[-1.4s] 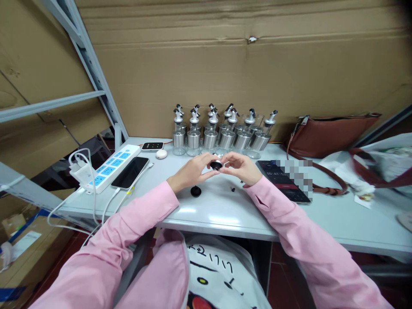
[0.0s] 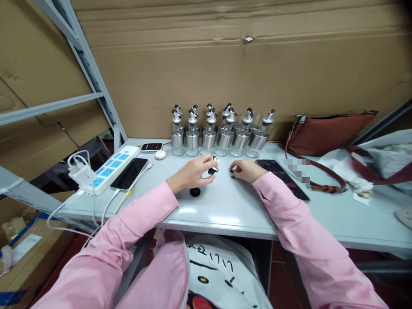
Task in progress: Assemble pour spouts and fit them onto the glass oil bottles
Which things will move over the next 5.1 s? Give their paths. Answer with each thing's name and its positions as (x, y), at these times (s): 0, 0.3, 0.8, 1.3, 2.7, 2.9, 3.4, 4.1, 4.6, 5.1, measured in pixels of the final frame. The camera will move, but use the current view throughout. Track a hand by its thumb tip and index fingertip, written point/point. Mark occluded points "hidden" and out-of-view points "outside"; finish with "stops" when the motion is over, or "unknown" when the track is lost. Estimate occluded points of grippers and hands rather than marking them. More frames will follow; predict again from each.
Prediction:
right hand: (235, 174)/(230, 171) (235, 172)/(231, 171) (238, 172)/(235, 172) (235, 159)/(231, 157) (220, 163)/(227, 164) (219, 163)/(225, 164) (219, 164)/(225, 165) (223, 167)/(225, 164) (224, 166)/(218, 165) (225, 169)/(217, 167)

